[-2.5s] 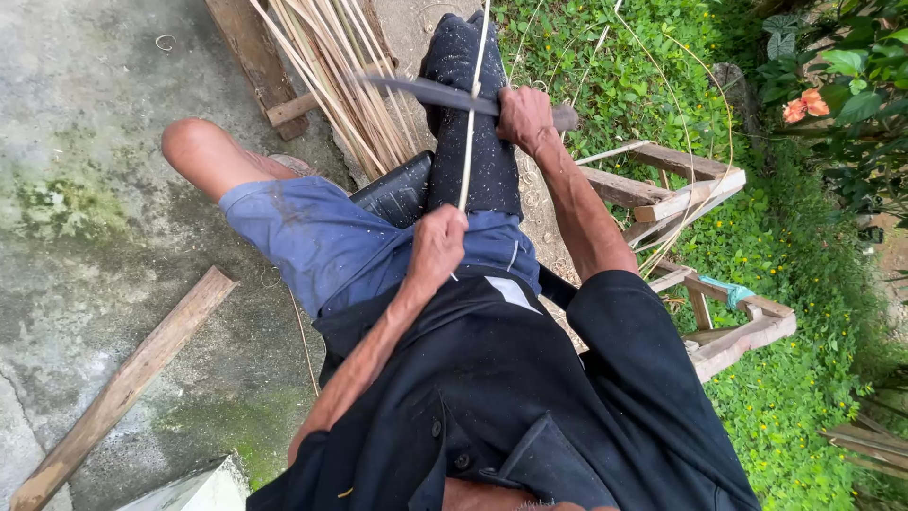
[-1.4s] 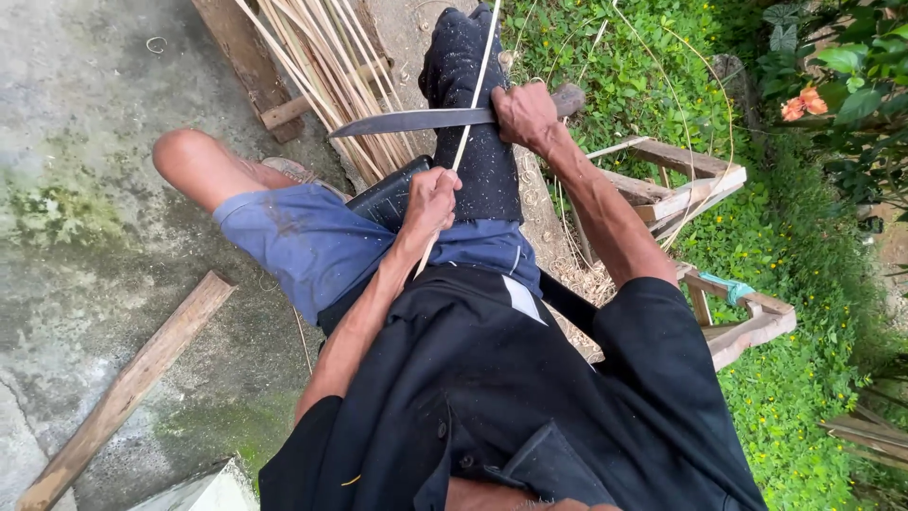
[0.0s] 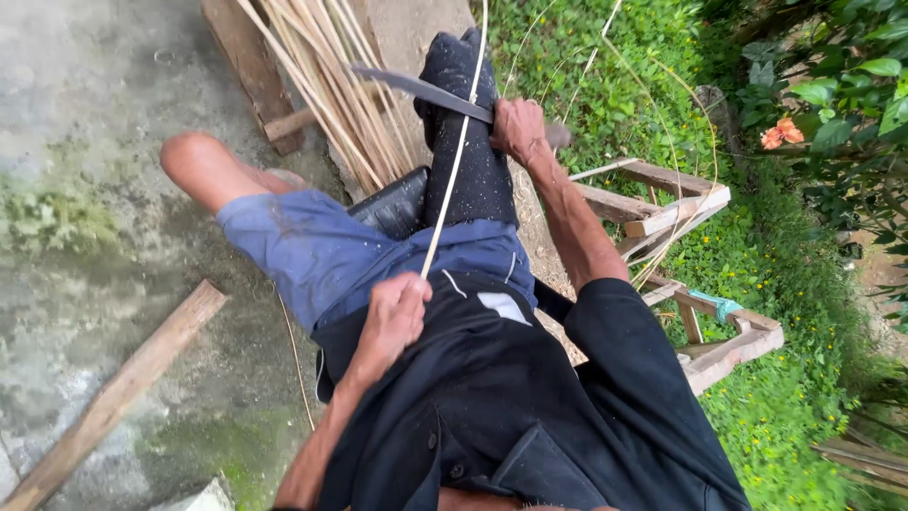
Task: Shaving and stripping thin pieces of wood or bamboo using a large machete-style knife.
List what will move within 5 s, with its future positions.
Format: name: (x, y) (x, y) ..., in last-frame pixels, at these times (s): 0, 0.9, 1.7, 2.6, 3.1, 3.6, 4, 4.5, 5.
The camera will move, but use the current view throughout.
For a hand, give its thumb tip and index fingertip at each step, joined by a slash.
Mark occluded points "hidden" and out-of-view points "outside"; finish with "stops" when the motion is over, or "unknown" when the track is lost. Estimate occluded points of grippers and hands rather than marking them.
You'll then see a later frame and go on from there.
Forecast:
machete with wooden handle: (457, 104) (561, 100) (463, 106) (465, 113) (465, 125) (463, 132) (461, 131) (459, 127) (465, 125)
long thin bamboo strip: (454, 173) (470, 143) (445, 167) (469, 149) (475, 148) (475, 163) (471, 174) (469, 184) (465, 183)
left hand: (420, 287)/(427, 306) (486, 108)/(486, 119) (424, 214)/(419, 230) (465, 156)/(459, 171) (477, 152)/(470, 165) (475, 175)/(471, 188) (468, 198)/(462, 214) (462, 222)/(460, 235) (444, 254)/(449, 264)
right hand: (508, 116)/(509, 118) (524, 150)/(527, 157) (512, 134)/(514, 134) (515, 129)/(517, 119) (513, 137)/(520, 132) (509, 145)/(515, 136) (509, 140)/(516, 139) (507, 140)/(513, 139) (514, 145)/(517, 138)

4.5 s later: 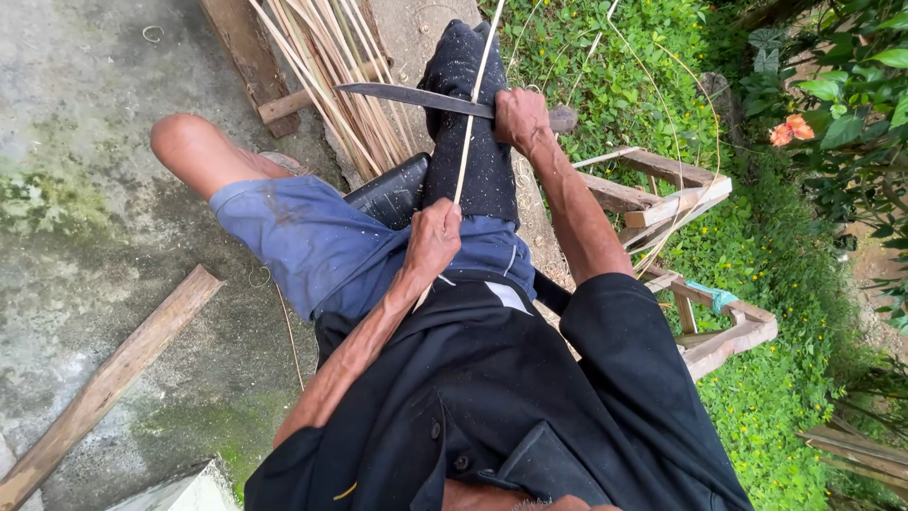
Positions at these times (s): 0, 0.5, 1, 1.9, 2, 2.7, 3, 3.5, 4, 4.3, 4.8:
machete with wooden handle: (454, 104) (460, 102) (456, 102) (456, 85) (457, 78) (458, 84) (481, 56) (531, 91) (458, 84) (458, 85) (454, 94)
long thin bamboo strip: (463, 165) (459, 164) (461, 153) (457, 144) (458, 141) (452, 154) (447, 159) (455, 124) (438, 148) (441, 140) (468, 119)
left hand: (455, 205)/(454, 218) (436, 238)/(441, 248) (452, 177)/(457, 196) (435, 217)/(444, 234) (432, 221)/(441, 239) (410, 271)/(417, 292) (407, 263)/(412, 280) (456, 112)/(461, 121) (427, 176)/(421, 192) (424, 179)/(425, 193) (469, 120)/(468, 132)
right hand: (503, 119)/(509, 117) (510, 124)/(514, 117) (504, 120)/(509, 111) (501, 106)/(507, 101) (506, 104)/(510, 98) (507, 102)/(512, 87) (517, 101)/(520, 94) (524, 94)/(524, 98) (508, 111)/(513, 101) (510, 109)/(512, 103) (505, 106)/(510, 95)

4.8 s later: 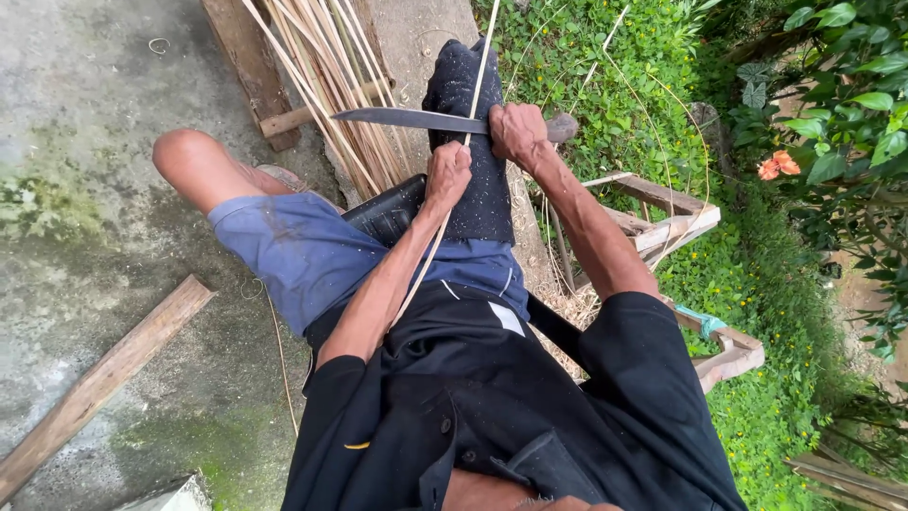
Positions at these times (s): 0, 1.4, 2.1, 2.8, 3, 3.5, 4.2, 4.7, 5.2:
machete with wooden handle: (453, 122) (448, 123) (472, 100) (486, 103) (478, 101) (452, 116) (455, 122) stops
long thin bamboo strip: (465, 146) (451, 184) (438, 188) (442, 183) (444, 179) (445, 159) (455, 166) (450, 181) (448, 193)
left hand: (466, 147)/(465, 158) (435, 242)/(441, 253) (387, 323)/(391, 332) (420, 241)/(413, 246) (426, 226)/(420, 233) (438, 167)/(443, 187) (451, 180)/(448, 194) (441, 215)/(442, 227) (428, 257)/(431, 269)
right hand: (501, 135)/(507, 124) (497, 134)/(502, 135) (504, 134)/(511, 129) (512, 135)/(517, 142) (511, 134)/(517, 134) (506, 128)/(509, 120) (500, 136)/(506, 129) stops

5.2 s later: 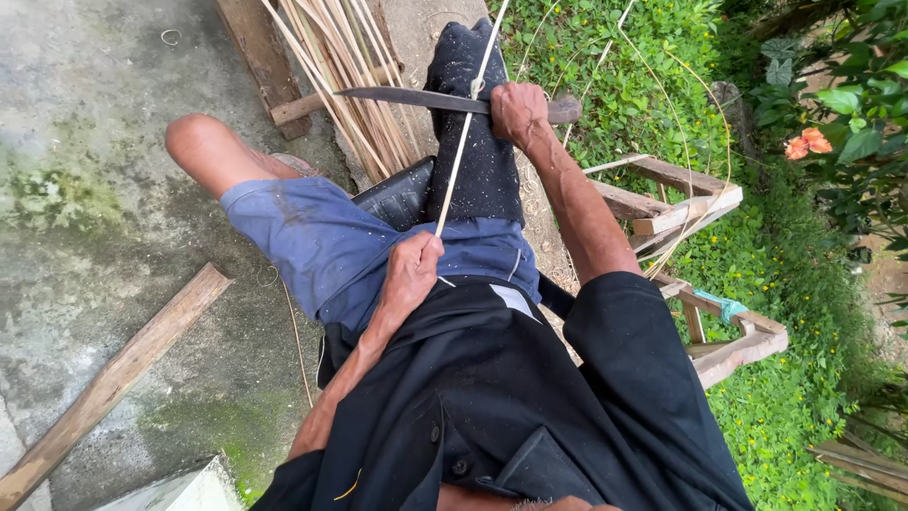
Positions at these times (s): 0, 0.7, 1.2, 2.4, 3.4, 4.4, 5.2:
machete with wooden handle: (455, 102) (462, 101) (555, 75) (464, 86) (461, 107) (460, 109) (470, 99)
long thin bamboo strip: (454, 173) (447, 176) (406, 171) (445, 169) (472, 132) (467, 162) (456, 177)
left hand: (434, 239)/(437, 251) (393, 313)/(395, 317) (373, 276)/(380, 279) (426, 213)/(431, 222) (469, 138)/(469, 151) (459, 201)/(455, 213) (431, 287)/(426, 290)
right hand: (502, 110)/(509, 112) (507, 121)/(514, 113) (544, 103)/(545, 98) (509, 114)/(516, 105) (511, 120)/(516, 110) (506, 114)/(515, 115) (513, 120)/(519, 111)

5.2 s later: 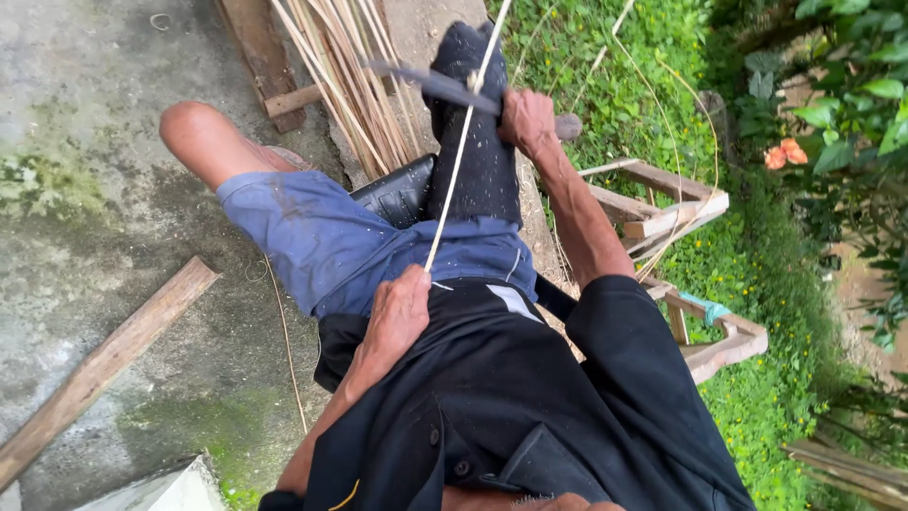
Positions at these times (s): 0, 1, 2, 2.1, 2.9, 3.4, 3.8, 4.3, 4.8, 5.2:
machete with wooden handle: (470, 97) (482, 75) (512, 70) (534, 70) (492, 80) (526, 71) (491, 93) (477, 108) (477, 101) (471, 111)
long thin bamboo strip: (454, 173) (457, 155) (460, 115) (427, 140) (480, 105) (476, 107) (487, 119) (489, 120) (476, 144) (486, 119)
left hand: (425, 283)/(420, 287) (416, 295)/(408, 305) (455, 126)/(453, 146) (433, 52)/(447, 73) (478, 107)/(481, 129) (478, 108)/(481, 126) (485, 126)/(489, 146) (488, 122)/(492, 144) (465, 160)/(467, 177) (483, 123)/(488, 140)
right hand: (511, 120)/(518, 111) (517, 113)/(526, 109) (527, 106)/(531, 114) (531, 101)/(534, 117) (530, 111)/(533, 115) (542, 128)/(545, 139) (537, 117)/(545, 109) (529, 108)/(534, 111) (528, 114)/(535, 115) (523, 119)/(528, 111)

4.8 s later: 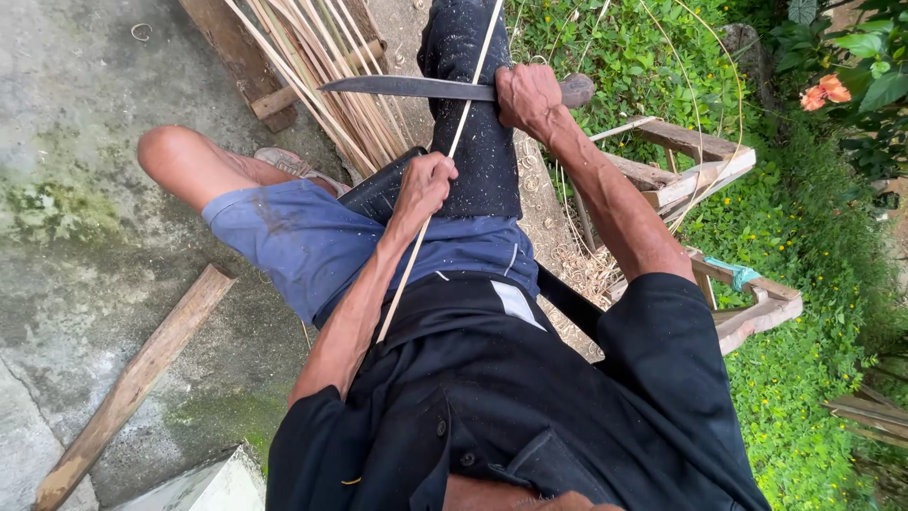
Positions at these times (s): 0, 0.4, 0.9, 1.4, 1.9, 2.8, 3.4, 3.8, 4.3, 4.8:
machete with wooden handle: (455, 89) (450, 101) (449, 94) (449, 98) (444, 97) (466, 57) (539, 55) (533, 48) (555, 44) (555, 37)
long thin bamboo strip: (457, 138) (465, 110) (464, 127) (459, 150) (455, 168) (421, 177) outside outside outside outside
left hand: (447, 157)/(452, 173) (462, 115)/(470, 131) (460, 138)/(466, 154) (453, 186)/(463, 196) (443, 220)/(453, 229) (379, 303)/(391, 315) outside outside outside outside
right hand: (511, 97)/(518, 97) (505, 103)/(510, 95) (502, 99)/(508, 92) (497, 95)/(507, 97) (490, 98)/(502, 100) (503, 100)/(512, 97) (524, 116)/(523, 121) (520, 112)/(518, 109) (523, 85)/(531, 89) (518, 83)/(527, 91)

